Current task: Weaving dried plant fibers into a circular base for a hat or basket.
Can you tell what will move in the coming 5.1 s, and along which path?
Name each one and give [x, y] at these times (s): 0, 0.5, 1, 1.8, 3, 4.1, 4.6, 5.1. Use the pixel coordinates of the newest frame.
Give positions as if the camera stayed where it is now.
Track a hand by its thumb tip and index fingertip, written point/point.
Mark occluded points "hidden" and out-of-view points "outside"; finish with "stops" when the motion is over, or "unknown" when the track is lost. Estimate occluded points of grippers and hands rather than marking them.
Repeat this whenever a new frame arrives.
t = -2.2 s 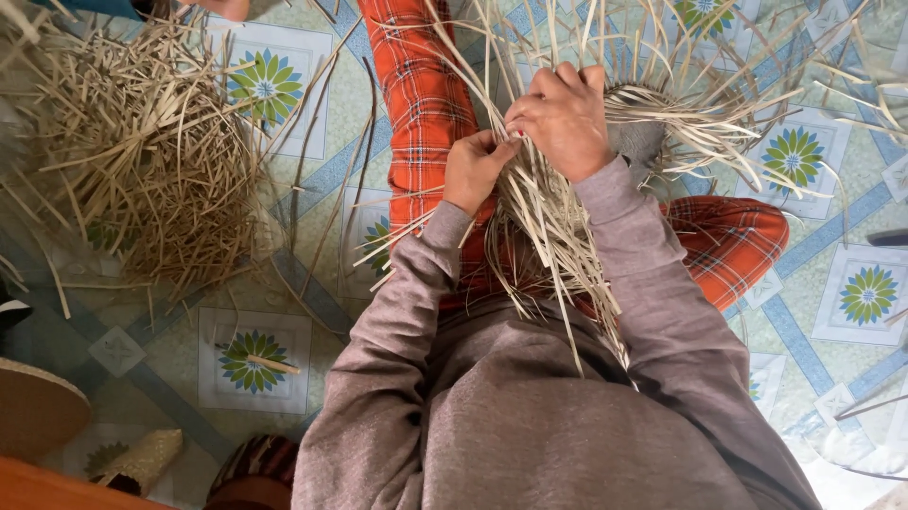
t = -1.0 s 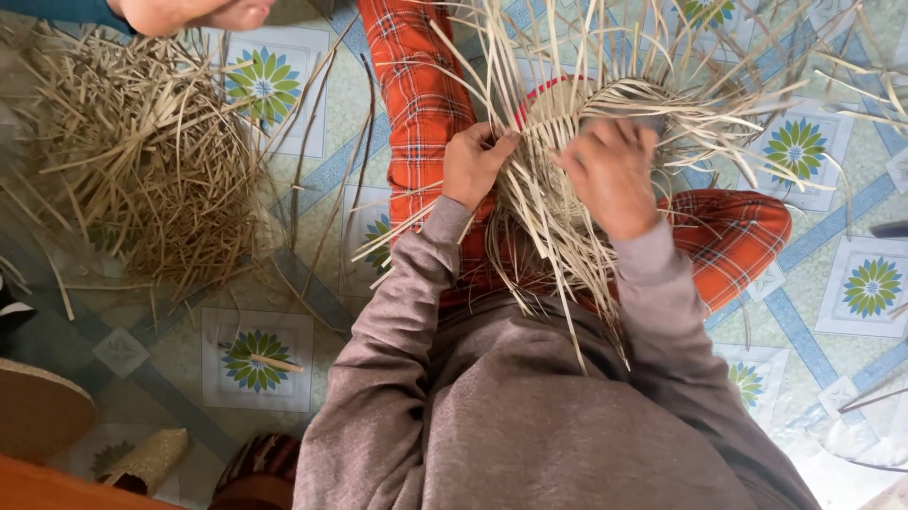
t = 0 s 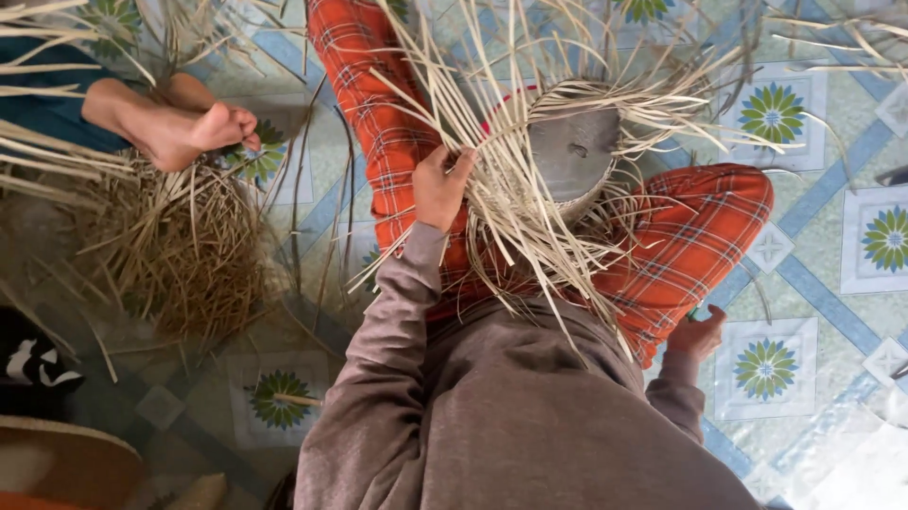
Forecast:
woven fiber basket on a round gray mold: [550, 153] [550, 155] [538, 154] [540, 154] [541, 154] [533, 154] stops
green-handled scissors: [695, 315] [713, 250] [524, 211] [513, 190] [546, 208] [524, 191] [518, 188] [513, 190]
right hand: [687, 311]/[709, 303] [692, 252]/[713, 237] [519, 216]/[514, 182] [515, 200]/[500, 177] [521, 220]/[520, 181] [529, 202]/[522, 178] [523, 201]/[517, 179] [516, 206]/[506, 180]

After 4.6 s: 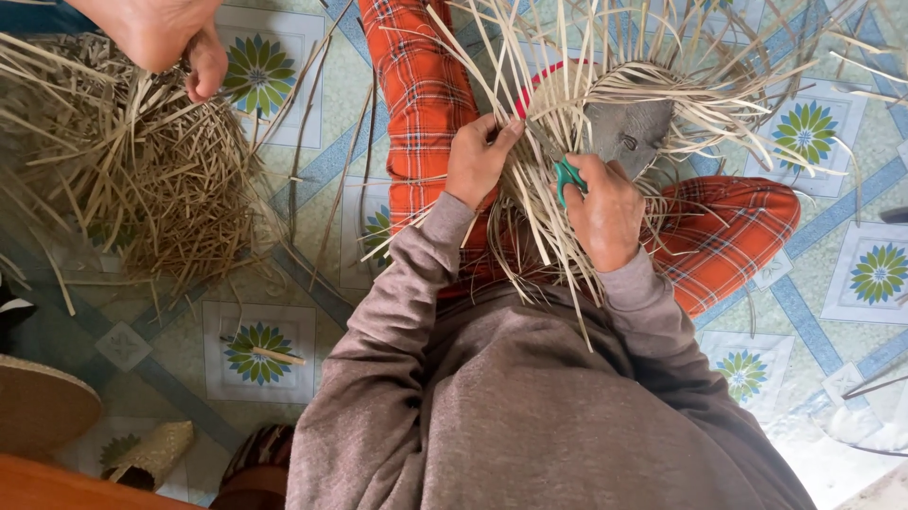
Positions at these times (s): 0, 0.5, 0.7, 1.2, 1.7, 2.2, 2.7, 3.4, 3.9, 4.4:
green-handled scissors: [560, 167] [554, 169] [553, 169] [549, 170] [757, 240] [711, 330] stops
single curved fiber strip: hidden hidden hidden hidden hidden hidden hidden hidden [578, 131] [645, 199]
left hand: [518, 124]/[518, 134] [516, 127]/[517, 130] [516, 127]/[519, 130] [517, 127]/[518, 129] [518, 129]/[512, 143] [522, 126]/[510, 142] [520, 139]/[507, 149] [520, 136]/[515, 145] [518, 135]/[515, 145] [514, 130]/[509, 137]
right hand: [571, 186]/[573, 161] [562, 190]/[562, 160] [561, 185]/[561, 158] [554, 185]/[553, 164] [744, 236]/[774, 234] [799, 256]/[806, 252] [540, 144]/[545, 144] [512, 92]/[516, 102] [572, 120]/[581, 133] [822, 356]/[812, 342]

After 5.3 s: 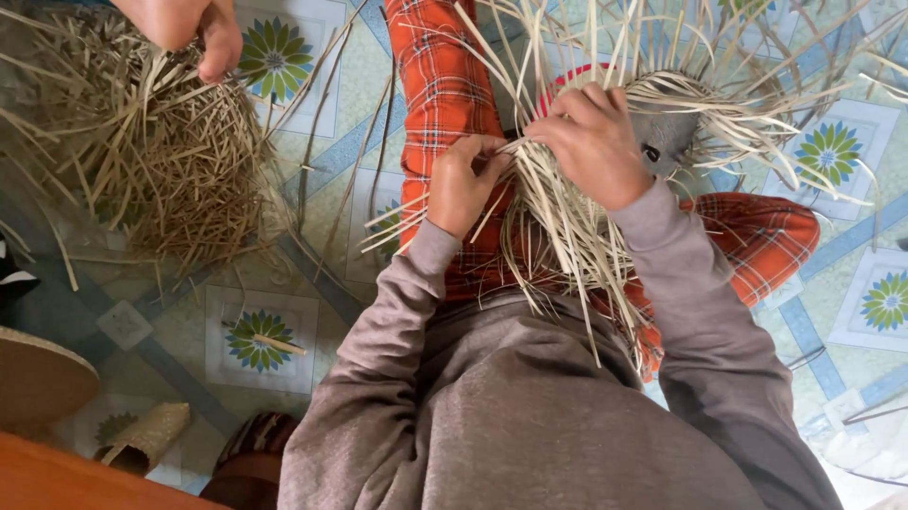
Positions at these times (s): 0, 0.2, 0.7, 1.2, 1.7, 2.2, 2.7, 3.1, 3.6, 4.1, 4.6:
left hand: [505, 162]/[501, 148] [498, 162]/[497, 148] [510, 138]/[511, 130] [511, 142]/[511, 139] [513, 146]/[514, 137] [518, 136]/[525, 135] stops
right hand: [538, 132]/[534, 132] [531, 133]/[530, 132] [538, 124]/[530, 126] [549, 142]/[535, 125] [520, 131]/[530, 121] [529, 149]/[526, 149] [515, 114]/[526, 106] [534, 141]/[535, 146] [532, 115]/[532, 124] [537, 112]/[544, 114] [533, 115]/[533, 114]

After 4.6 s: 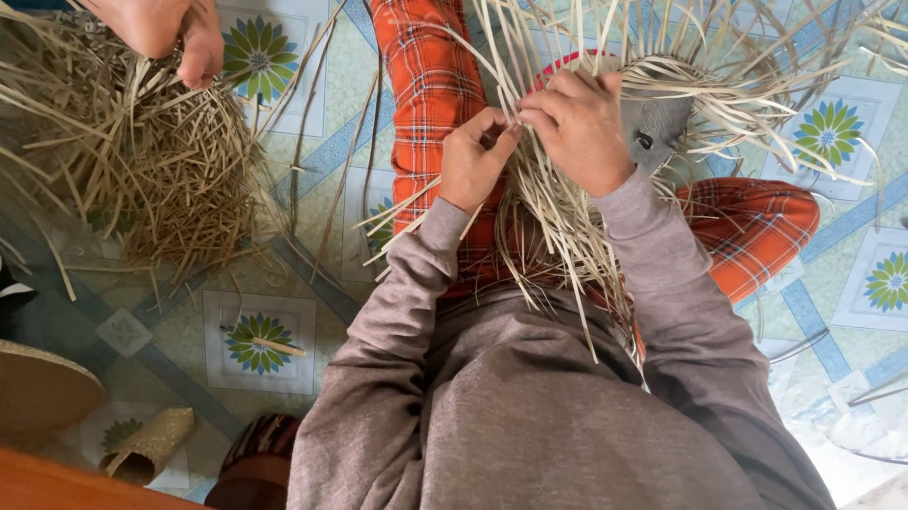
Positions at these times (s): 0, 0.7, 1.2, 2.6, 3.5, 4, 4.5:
right hand: [522, 111]/[522, 109] [547, 138]/[531, 144] [544, 127]/[538, 147] [530, 90]/[534, 96] [542, 135]/[539, 144] [529, 119]/[531, 116] [537, 137]/[535, 144]

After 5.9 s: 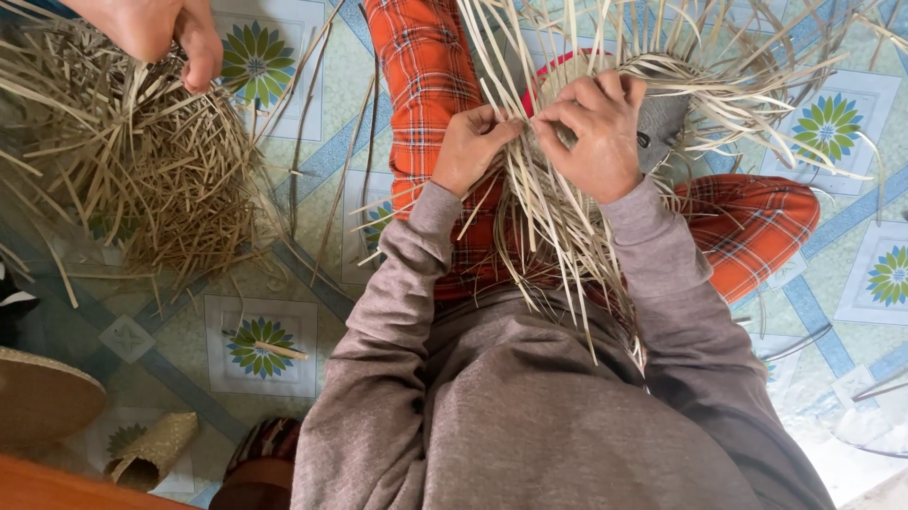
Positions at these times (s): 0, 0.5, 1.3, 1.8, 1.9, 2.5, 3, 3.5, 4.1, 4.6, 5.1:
left hand: [517, 125]/[510, 135] [518, 128]/[514, 139] [516, 126]/[516, 132] [516, 123]/[517, 136] [518, 122]/[516, 138] [519, 125]/[518, 136] [516, 114]/[507, 126] [531, 119]/[516, 131] [550, 116]/[525, 141] [555, 127]/[546, 118] [552, 157]/[538, 150]
right hand: [543, 118]/[542, 124] [542, 117]/[545, 126] [539, 101]/[542, 111] [532, 134]/[534, 142] [532, 138]/[536, 147] [523, 90]/[524, 101] [557, 141]/[558, 141] [651, 150]/[664, 142] [653, 134]/[654, 137] [632, 127]/[642, 158] [633, 130]/[643, 145]

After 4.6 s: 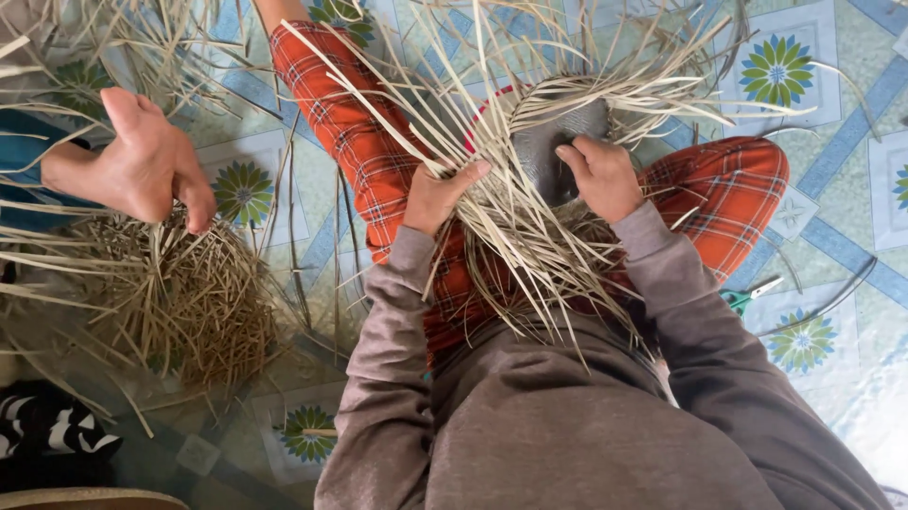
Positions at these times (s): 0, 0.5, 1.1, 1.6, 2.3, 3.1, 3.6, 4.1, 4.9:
left hand: [485, 168]/[480, 160] [488, 195]/[480, 191] [433, 191]/[451, 192] [482, 180]/[474, 177] [496, 158]/[481, 173] [500, 142]/[496, 152] [501, 148]/[496, 159] [500, 143]/[495, 162] [493, 140]/[487, 143]
right hand: [560, 144]/[582, 167] [559, 148]/[576, 157] [544, 164]/[554, 150] [510, 197]/[498, 197] [488, 135]/[498, 135] [493, 167]/[496, 166] [507, 167]/[492, 159] [508, 149]/[507, 155] [459, 262]/[462, 263]

